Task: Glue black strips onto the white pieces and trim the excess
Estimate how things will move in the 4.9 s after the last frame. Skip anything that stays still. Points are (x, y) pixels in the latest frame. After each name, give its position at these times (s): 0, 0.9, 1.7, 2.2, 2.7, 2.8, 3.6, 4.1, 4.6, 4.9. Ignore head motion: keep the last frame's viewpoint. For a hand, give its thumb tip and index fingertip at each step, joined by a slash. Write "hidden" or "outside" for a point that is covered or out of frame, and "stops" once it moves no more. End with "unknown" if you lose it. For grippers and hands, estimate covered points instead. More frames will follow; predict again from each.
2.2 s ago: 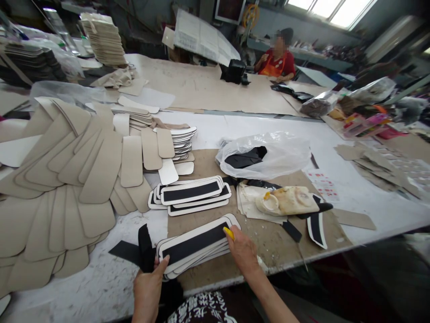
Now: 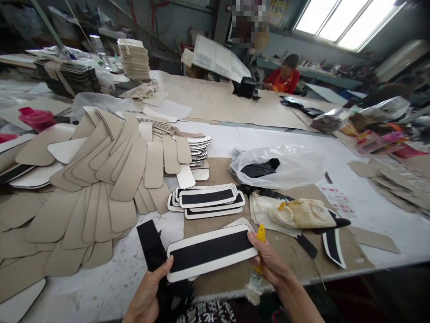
yellow-handled glue brush: (259, 260) (256, 233) (253, 220) (251, 208) (281, 221) (277, 227) (274, 230) (272, 212) (278, 217) (278, 238)
bunch of black strips: (157, 260) (164, 233) (168, 212) (159, 213) (173, 245) (170, 247) (179, 246) (180, 250) (178, 248) (176, 246)
white piece with black strip: (212, 251) (209, 235) (210, 216) (213, 195) stops
left hand: (175, 257)/(178, 253) (183, 232)/(179, 236) (185, 210)/(181, 210) (176, 218)/(169, 222) (186, 253)/(178, 251) (186, 254)/(177, 252) (190, 250)/(179, 246) (188, 250)/(181, 247) unknown
right hand: (248, 232)/(252, 243) (242, 219)/(247, 224) (243, 198)/(247, 207) (241, 189)/(246, 193) (280, 204)/(270, 210) (284, 215)/(272, 223) (271, 228)/(267, 226) (269, 208)/(264, 205) (276, 214)/(271, 210) (279, 239)/(273, 233)

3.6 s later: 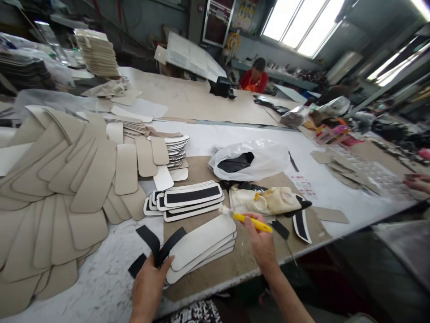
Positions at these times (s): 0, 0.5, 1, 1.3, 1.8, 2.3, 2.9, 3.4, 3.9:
yellow-handled glue brush: (247, 221) (248, 204) (253, 208) (250, 228) (205, 258) (236, 240) (226, 262) (210, 272) (196, 266)
right hand: (244, 219)/(241, 217) (245, 200)/(241, 198) (251, 205)/(247, 202) (251, 228)/(247, 223) (208, 253)/(206, 252) (234, 241)/(231, 237) (231, 259)/(220, 251) (214, 273)/(203, 266) (202, 264)/(199, 263)

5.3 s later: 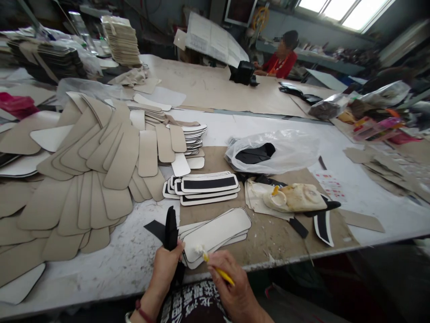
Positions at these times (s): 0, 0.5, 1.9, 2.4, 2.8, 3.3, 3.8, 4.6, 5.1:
yellow-handled glue brush: (212, 264) (237, 243) (250, 243) (256, 230) (249, 226) stops
bunch of black strips: (169, 233) (170, 233) (155, 253) (174, 241) (176, 239) (172, 242) stops
single black strip: hidden hidden (205, 248) (218, 235) stops
left hand: (185, 242)/(183, 247) (184, 242)/(182, 246) (174, 264)/(175, 277) (191, 244)/(186, 260) (190, 240)/(187, 249) (188, 240)/(188, 254) (187, 239)/(188, 253) (186, 238)/(187, 253) (184, 241)/(176, 247)
right hand: (218, 268)/(209, 263) (237, 243)/(233, 239) (236, 229)/(237, 234) (249, 227)/(248, 226) (247, 224)/(245, 223) (245, 224)/(244, 224) (245, 224)/(244, 226) (242, 221)/(244, 226) (241, 223)/(245, 228)

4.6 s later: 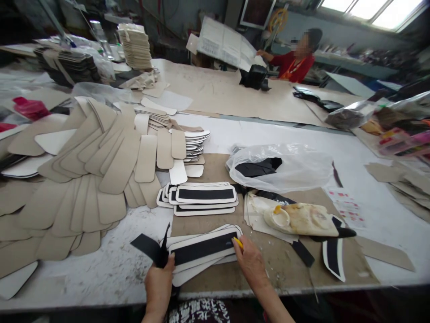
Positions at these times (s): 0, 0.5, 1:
left hand: (174, 253)/(173, 269) (171, 255)/(163, 260) (172, 253)/(165, 262)

